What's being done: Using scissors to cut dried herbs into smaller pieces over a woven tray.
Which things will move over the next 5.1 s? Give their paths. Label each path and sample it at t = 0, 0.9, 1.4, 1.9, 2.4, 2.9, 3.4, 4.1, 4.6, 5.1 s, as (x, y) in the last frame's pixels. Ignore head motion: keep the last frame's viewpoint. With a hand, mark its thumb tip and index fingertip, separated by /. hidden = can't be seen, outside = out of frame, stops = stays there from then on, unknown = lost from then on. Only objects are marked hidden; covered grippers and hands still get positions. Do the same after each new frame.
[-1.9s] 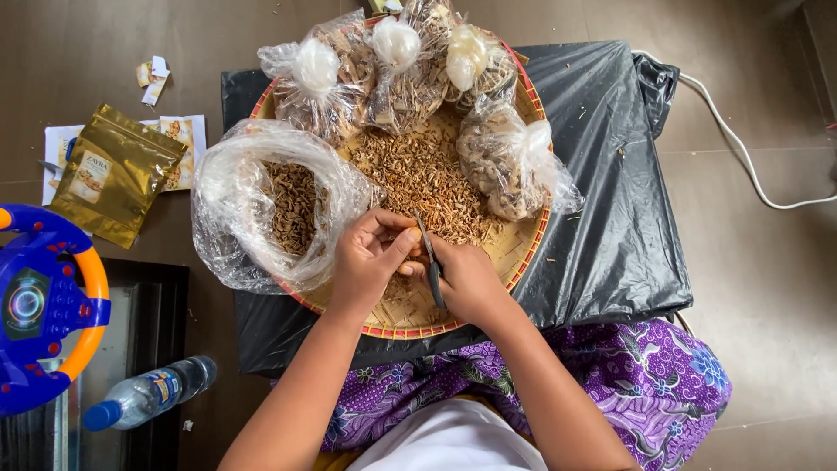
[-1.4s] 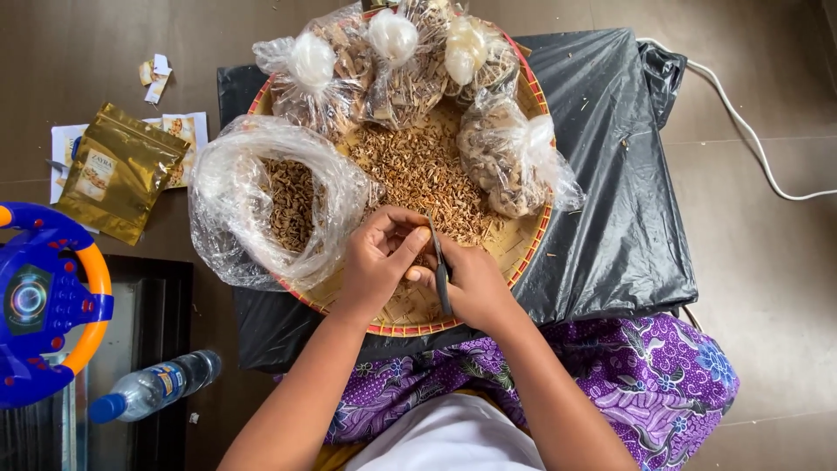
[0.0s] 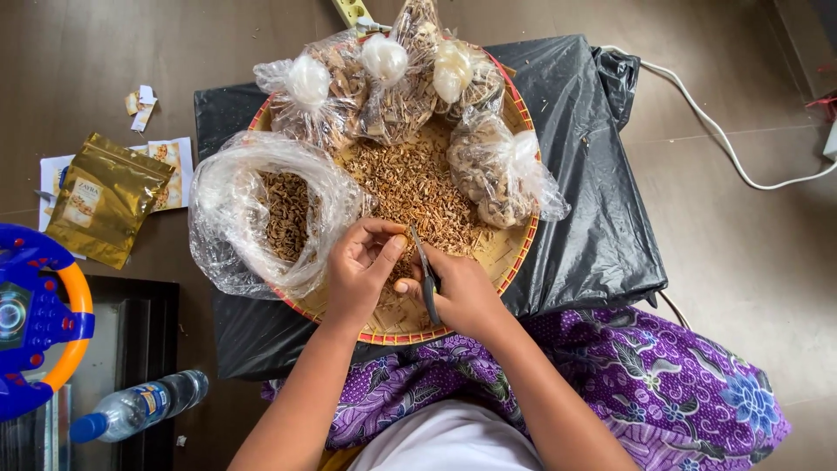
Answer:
black-handled scissors: (425, 270) (425, 267) (424, 274) (423, 276) (423, 269) (421, 281) (419, 243) stops
small dried herb piece: (407, 238) (408, 236) (409, 242) (410, 243) (411, 242) (405, 242) (406, 200) (405, 212) stops
left hand: (402, 239)/(401, 232) (403, 239)/(403, 231) (411, 247)/(407, 238) (406, 246)/(406, 240) (406, 242)/(405, 238) (403, 253)/(402, 240) (399, 203)/(404, 198) (399, 215)/(398, 207) stops
right hand: (398, 286)/(418, 281) (401, 287)/(419, 281) (396, 297)/(413, 280) (394, 299)/(412, 279) (394, 284)/(419, 283) (383, 292)/(419, 294) (384, 257)/(406, 251) (390, 249)/(411, 256) (384, 270)/(410, 259) (387, 257)/(414, 263)

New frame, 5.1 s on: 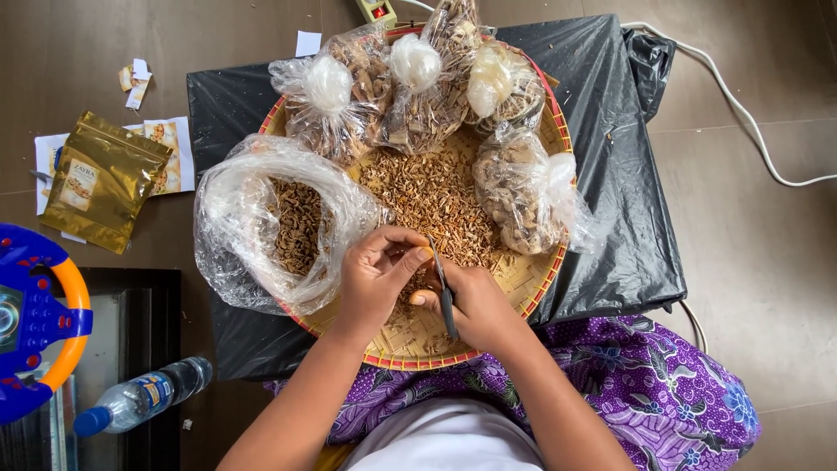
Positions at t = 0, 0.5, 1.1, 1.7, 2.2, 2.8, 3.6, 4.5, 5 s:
small dried herb piece: hidden hidden hidden hidden hidden hidden hidden (398, 253) (427, 256)
left hand: (426, 254)/(424, 246) (423, 249)/(420, 242) (429, 253)/(425, 240) (421, 254)/(404, 248) (421, 252)/(401, 249) (414, 260)/(422, 250) (286, 212)/(290, 192) (395, 255)/(391, 243) (422, 260)/(422, 252)
right hand: (414, 297)/(440, 301) (412, 310)/(438, 299) (416, 296)/(441, 298) (413, 296)/(439, 304) (418, 294)/(438, 297) (422, 288)/(439, 284) (420, 286)/(436, 280) (410, 305)/(429, 290) (408, 314)/(423, 274)

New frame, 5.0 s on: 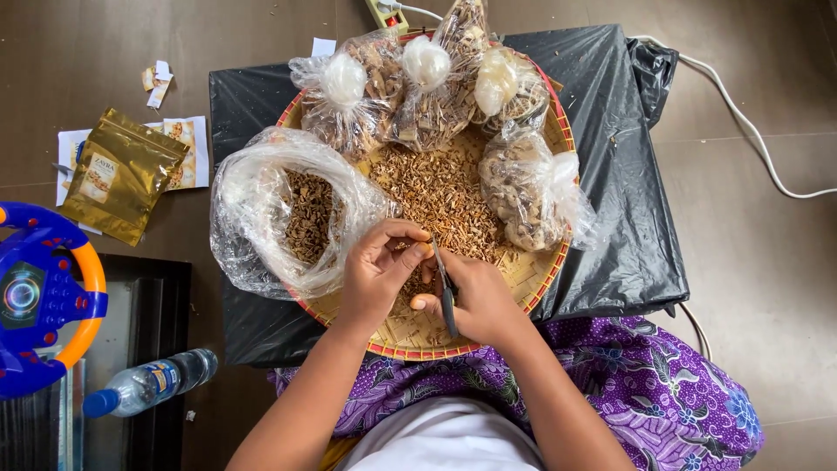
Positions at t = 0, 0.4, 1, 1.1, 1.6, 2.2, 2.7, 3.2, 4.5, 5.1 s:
black-handled scissors: (445, 284) (444, 287) (446, 285) (446, 285) (444, 286) (442, 286) (441, 285) (442, 280) (390, 174) (397, 171)
open clear plastic bag of dried herbs: (299, 213) (299, 213) (299, 213) (299, 213) (299, 213) (299, 213) (299, 213) (299, 213) (315, 197) (322, 194)
left hand: (426, 248)/(426, 240) (422, 253)/(421, 244) (432, 257)/(426, 250) (430, 256)/(426, 251) (297, 206)/(307, 193) (290, 222)/(300, 209) (297, 219)/(298, 211) (323, 229)/(327, 208) (260, 163)/(255, 149) (339, 182)/(281, 146)
right hand: (410, 300)/(426, 264) (413, 308)/(426, 275) (416, 301)/(436, 291) (413, 307)/(432, 290) (410, 305)/(424, 281) (407, 299)/(423, 280) (409, 299)/(424, 282) (410, 293)/(425, 279) (367, 193)/(382, 146) (325, 190)/(383, 134)

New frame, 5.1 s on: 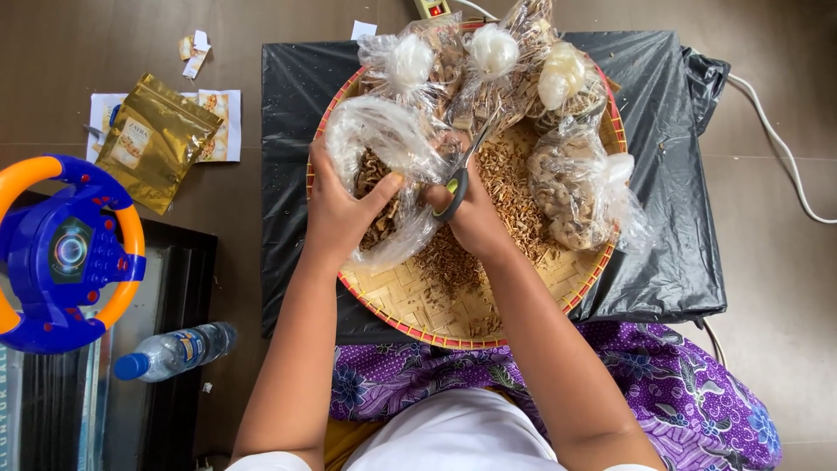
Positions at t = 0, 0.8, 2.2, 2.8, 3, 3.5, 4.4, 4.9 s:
black-handled scissors: (463, 166) (450, 172) (450, 178) (446, 172) (437, 174) (456, 174) (489, 180) (512, 207)
open clear plastic bag of dried herbs: (381, 183) (373, 192) (378, 188) (371, 188) (367, 192) (380, 203) (393, 205) (396, 207)
small dried herb piece: hidden hidden hidden hidden hidden hidden (388, 183) (425, 199)
left hand: (402, 173)/(341, 131) (351, 185)/(342, 142) (355, 186)/(317, 111) (392, 246)/(385, 172) (392, 238)/(374, 165) (391, 206)/(386, 198) (381, 188)/(382, 185) (416, 204)/(417, 199)
right hand: (398, 181)/(443, 127) (410, 192)/(439, 139) (407, 199)/(443, 143) (414, 203)/(430, 135) (432, 206)/(436, 137) (425, 192)/(444, 160) (446, 187)/(473, 168) (471, 202)/(499, 182)

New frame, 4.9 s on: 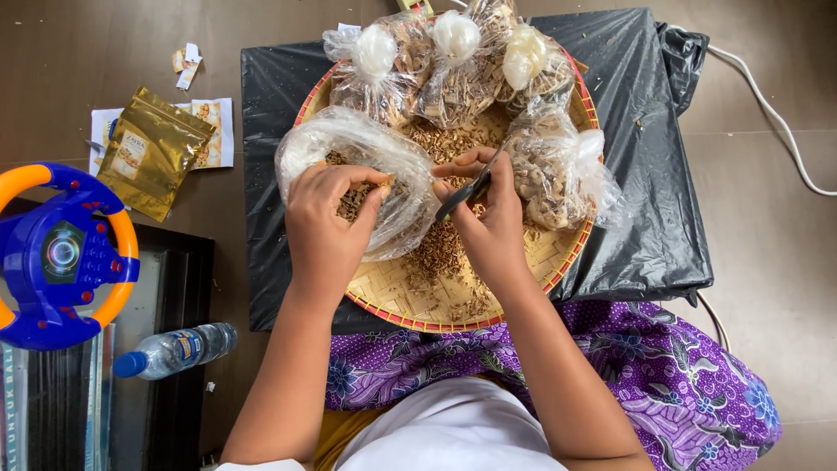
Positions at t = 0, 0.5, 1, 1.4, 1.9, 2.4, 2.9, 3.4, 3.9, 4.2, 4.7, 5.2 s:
black-handled scissors: (473, 184) (516, 206) (529, 215) (481, 269) (479, 270) (476, 272) (474, 268) (474, 275) stops
small dried herb piece: (390, 182) (462, 215) (467, 214) (458, 221) (469, 233) (464, 230) (461, 227) (463, 234) (469, 241) (466, 239) (465, 237) (460, 236)
left hand: (382, 188)/(381, 182) (466, 230)/(458, 212) (465, 221)/(460, 212) (450, 224)/(450, 215) (463, 238)/(462, 226) (459, 234)/(460, 221) (456, 233)/(455, 221) (457, 240)/(457, 230) (463, 249)/(460, 243) (462, 248)/(458, 241) (458, 245)/(457, 241) (453, 243)/(452, 237)
right hand: (433, 182)/(459, 161) (467, 207)/(493, 187) (476, 214)/(504, 200) (447, 284)/(457, 261) (447, 285)/(468, 275) (443, 292)/(464, 278) (444, 279)/(467, 279) (441, 299)/(464, 279) (446, 295)/(465, 279) (443, 281)/(464, 278) (444, 297)/(464, 281) (443, 297)/(465, 283)

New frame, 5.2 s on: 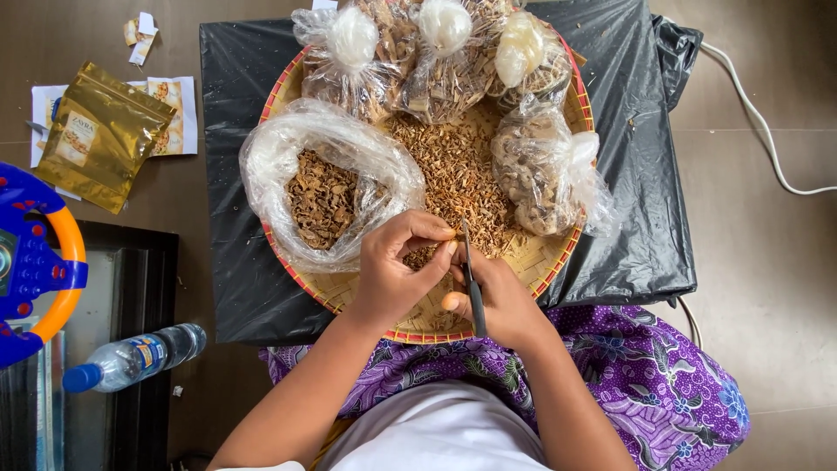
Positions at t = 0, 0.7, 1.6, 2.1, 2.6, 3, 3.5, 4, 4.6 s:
right hand: (440, 302)/(461, 286) (432, 287)/(452, 286) (434, 286)/(453, 284) (433, 290)/(455, 285) (430, 299)/(453, 285) (433, 284)/(453, 286) (428, 302)/(454, 284) (429, 301)/(454, 283) (430, 286)/(455, 288)

